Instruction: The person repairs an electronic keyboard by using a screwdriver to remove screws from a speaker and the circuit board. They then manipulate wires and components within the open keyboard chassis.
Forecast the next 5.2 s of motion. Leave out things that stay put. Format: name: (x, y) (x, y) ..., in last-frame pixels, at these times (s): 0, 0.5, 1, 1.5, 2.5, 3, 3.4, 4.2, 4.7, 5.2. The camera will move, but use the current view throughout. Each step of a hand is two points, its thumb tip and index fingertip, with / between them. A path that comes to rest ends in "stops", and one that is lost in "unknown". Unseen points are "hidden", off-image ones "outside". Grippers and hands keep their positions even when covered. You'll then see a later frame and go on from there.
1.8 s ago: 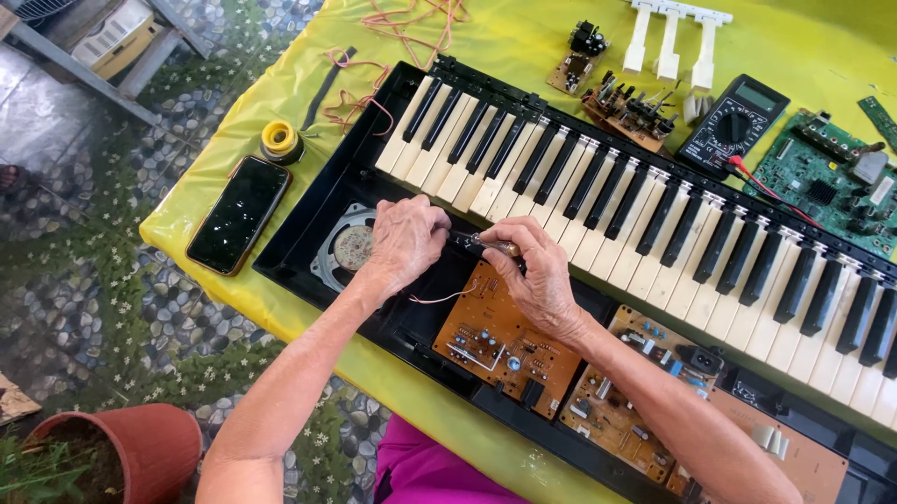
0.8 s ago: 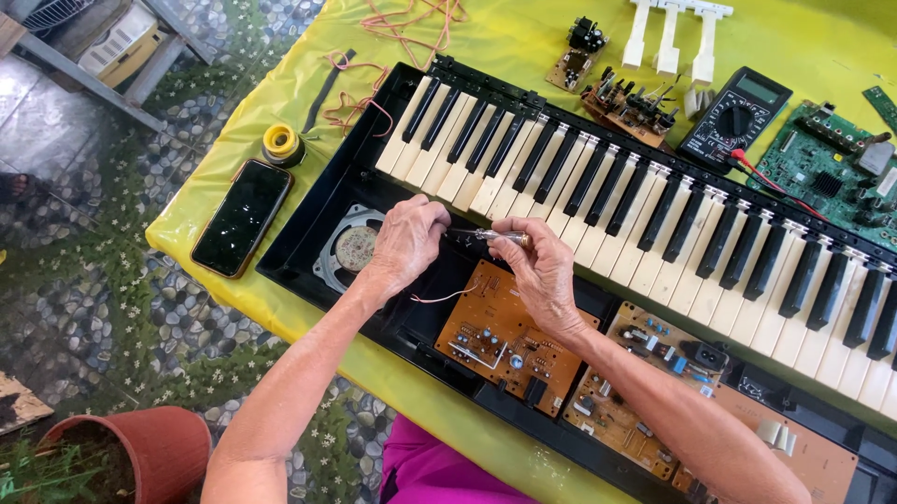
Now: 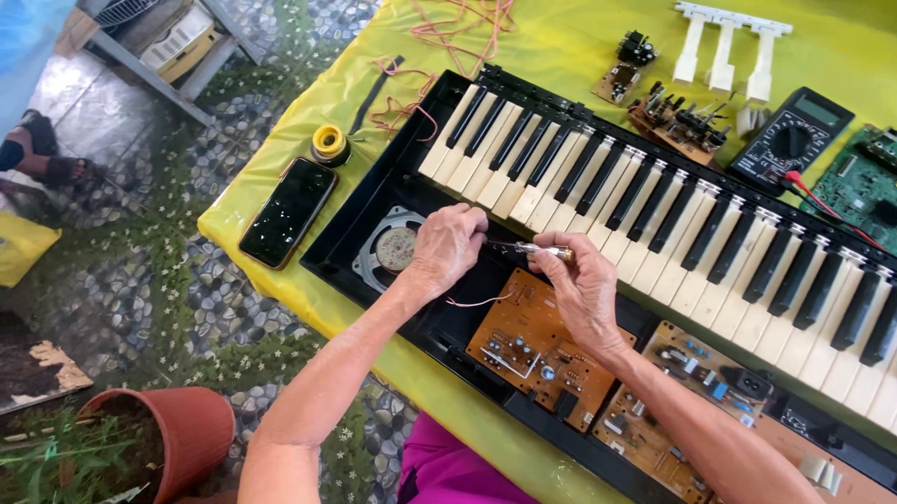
small clear-handled screwdriver: (535, 249) (533, 249) (537, 248) (540, 246) (477, 250) (429, 244) (413, 226) (390, 212) (394, 212) (380, 213)
left hand: (481, 238)/(480, 233) (480, 229)/(476, 235) (476, 237)/(478, 241) (477, 235)/(480, 232) (450, 240)/(437, 202) (374, 241)/(377, 254) (317, 273)/(327, 271) (311, 287)/(327, 284) (316, 296)/(332, 284) (327, 299)/(332, 284)
right hand: (539, 250)/(538, 238) (534, 249)/(534, 239) (537, 247)/(536, 235) (536, 247)/(536, 235) (455, 243)/(444, 236) (409, 253)/(413, 246) (339, 265)/(341, 262) (346, 263)/(354, 271) (355, 271)/(352, 263) (336, 268)/(342, 270)

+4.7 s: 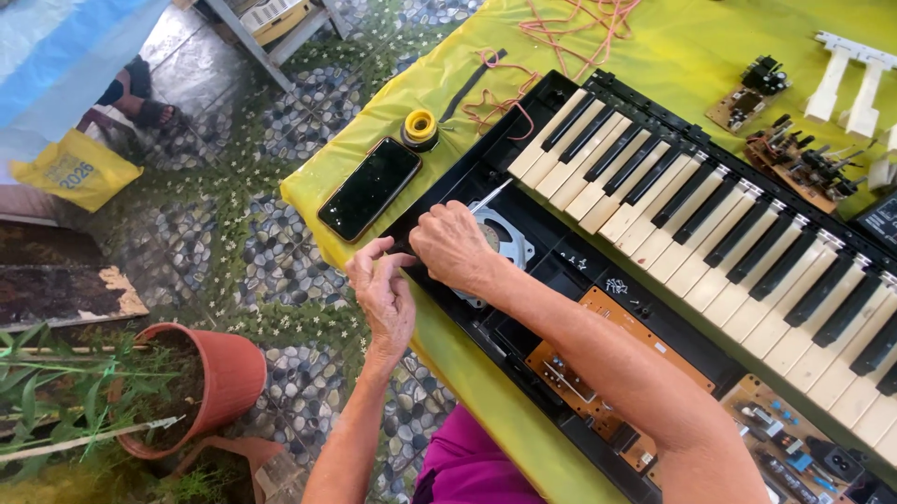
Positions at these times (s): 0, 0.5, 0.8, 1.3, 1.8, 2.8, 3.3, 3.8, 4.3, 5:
small clear-handled screwdriver: (479, 204) (467, 203) (488, 212) (478, 208) (481, 205) (448, 242) (441, 245) (437, 235) (405, 243) (419, 241)
left hand: (393, 274)/(412, 266) (401, 279)/(409, 265) (400, 280)/(411, 266) (398, 281)/(410, 265) (402, 280)/(412, 265) (422, 263)/(424, 249) (422, 264)/(421, 255) (420, 254)/(424, 257) (415, 249)/(414, 260) (420, 257)/(426, 257)
right hand: (429, 256)/(429, 248) (415, 250)/(418, 252) (420, 239)/(426, 236) (419, 243)/(422, 245) (415, 246)/(423, 246) (421, 262)/(436, 245) (422, 261)/(433, 250) (416, 249)/(424, 235) (412, 259)/(407, 249) (417, 247)/(426, 237)

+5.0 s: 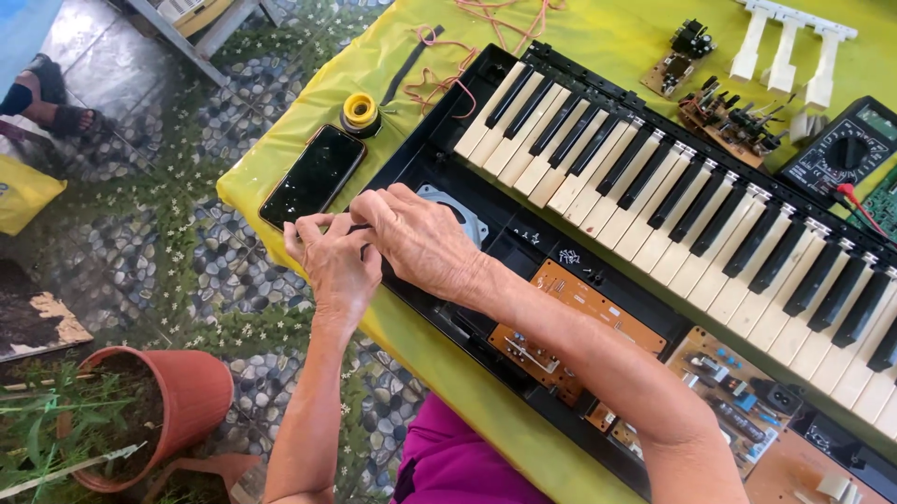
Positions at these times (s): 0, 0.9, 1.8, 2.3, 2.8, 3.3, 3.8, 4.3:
small clear-handled screwdriver: (359, 228) (353, 231) (330, 225) (326, 229) (333, 225) (337, 222) (337, 214) (336, 215)
left hand: (368, 246)/(375, 245) (367, 250)/(370, 245) (367, 244)/(362, 254) (368, 241)/(361, 243) (376, 252)/(367, 253) (368, 231)/(355, 258) (373, 227)/(364, 249) (360, 235)/(363, 252)
right hand: (358, 235)/(366, 223) (358, 241)/(371, 239) (360, 234)/(342, 228) (347, 225)/(332, 228) (352, 225)/(333, 213) (337, 228)/(346, 208) (325, 226)/(346, 206) (322, 231)/(342, 207)

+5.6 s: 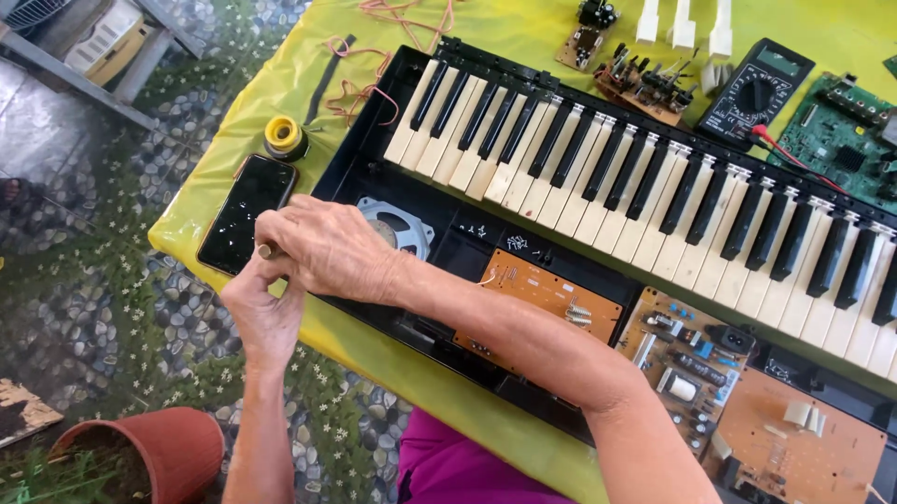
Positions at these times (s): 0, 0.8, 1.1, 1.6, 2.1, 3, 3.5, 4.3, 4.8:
small clear-handled screwdriver: (268, 252) (264, 264) (294, 247) (615, 135) (569, 174) (485, 208) (490, 202) (556, 185) (545, 210)
left hand: (312, 257)/(307, 269) (297, 270)/(298, 282) (328, 259)/(326, 263) (457, 234)/(465, 215) (460, 227)/(453, 224) (454, 228)/(454, 224) (460, 227)/(456, 221) (496, 230)/(496, 230) (465, 232)/(464, 225)
right hand: (257, 273)/(267, 245) (258, 273)/(248, 256) (290, 261)/(281, 242) (628, 120)/(597, 123) (554, 184)/(552, 169) (482, 211)/(475, 193) (489, 203)/(482, 185) (561, 187)/(560, 164) (542, 216)/(539, 194)

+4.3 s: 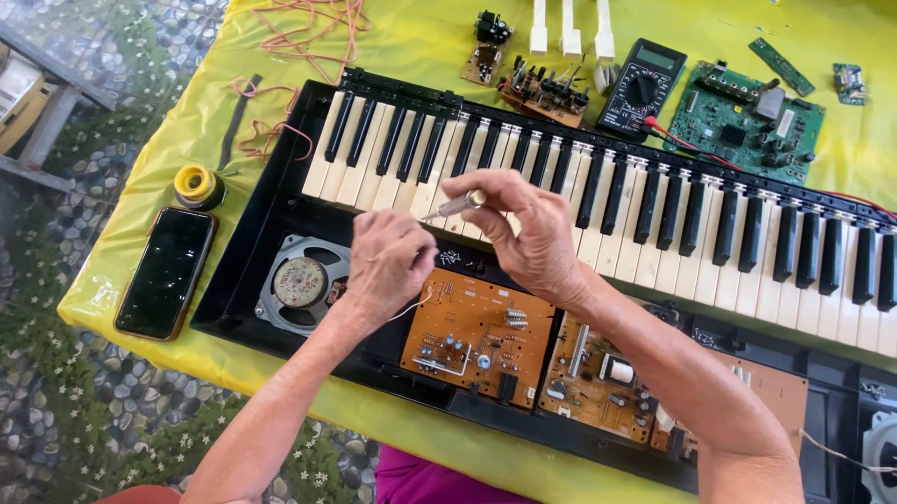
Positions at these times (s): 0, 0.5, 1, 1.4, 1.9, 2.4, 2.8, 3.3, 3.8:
small clear-handled screwdriver: (457, 204) (454, 230) (425, 236) (425, 234) (433, 226) (434, 219) (411, 222) (287, 242) (311, 222)
left hand: (426, 250)/(426, 251) (397, 256)/(395, 250) (401, 259)/(399, 252) (401, 258)/(395, 251) (402, 257)/(394, 251) (401, 243)/(394, 241) (392, 235)/(390, 232) (279, 231)/(275, 223) (247, 231)/(235, 202)
right hand: (463, 206)/(456, 185) (452, 235)/(444, 215) (423, 239)/(417, 223) (421, 235)/(417, 219) (434, 224)/(430, 208) (440, 212)/(436, 197) (411, 221)/(403, 203) (278, 247)/(263, 222) (263, 241)/(261, 229)

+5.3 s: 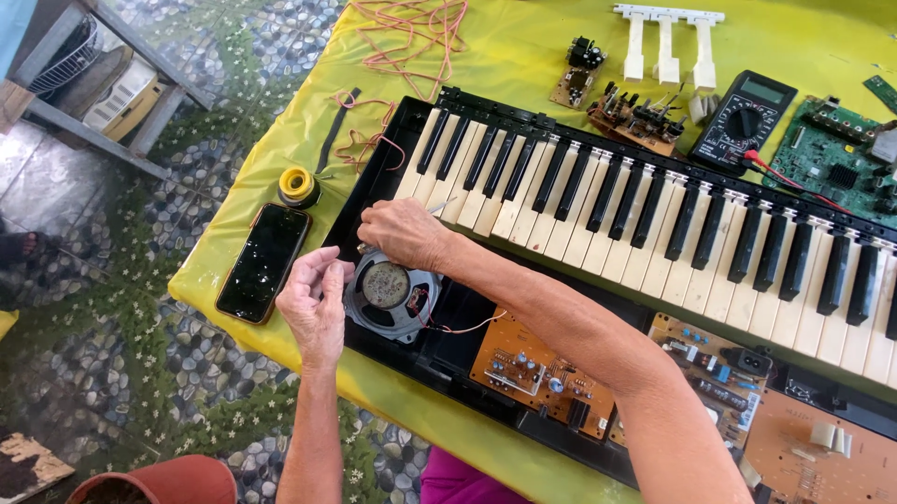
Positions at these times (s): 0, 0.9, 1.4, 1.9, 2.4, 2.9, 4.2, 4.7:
small clear-handled screwdriver: (421, 216) (417, 214) (412, 210) (415, 219) (412, 217) (417, 220) (417, 235) (410, 225)
right hand: (368, 233)/(375, 242) (378, 234)/(376, 242) (361, 232)/(369, 238) (374, 238)/(375, 241) (373, 241)/(370, 241) (372, 235)/(371, 237) (365, 251)/(368, 237) (360, 235)/(359, 240)

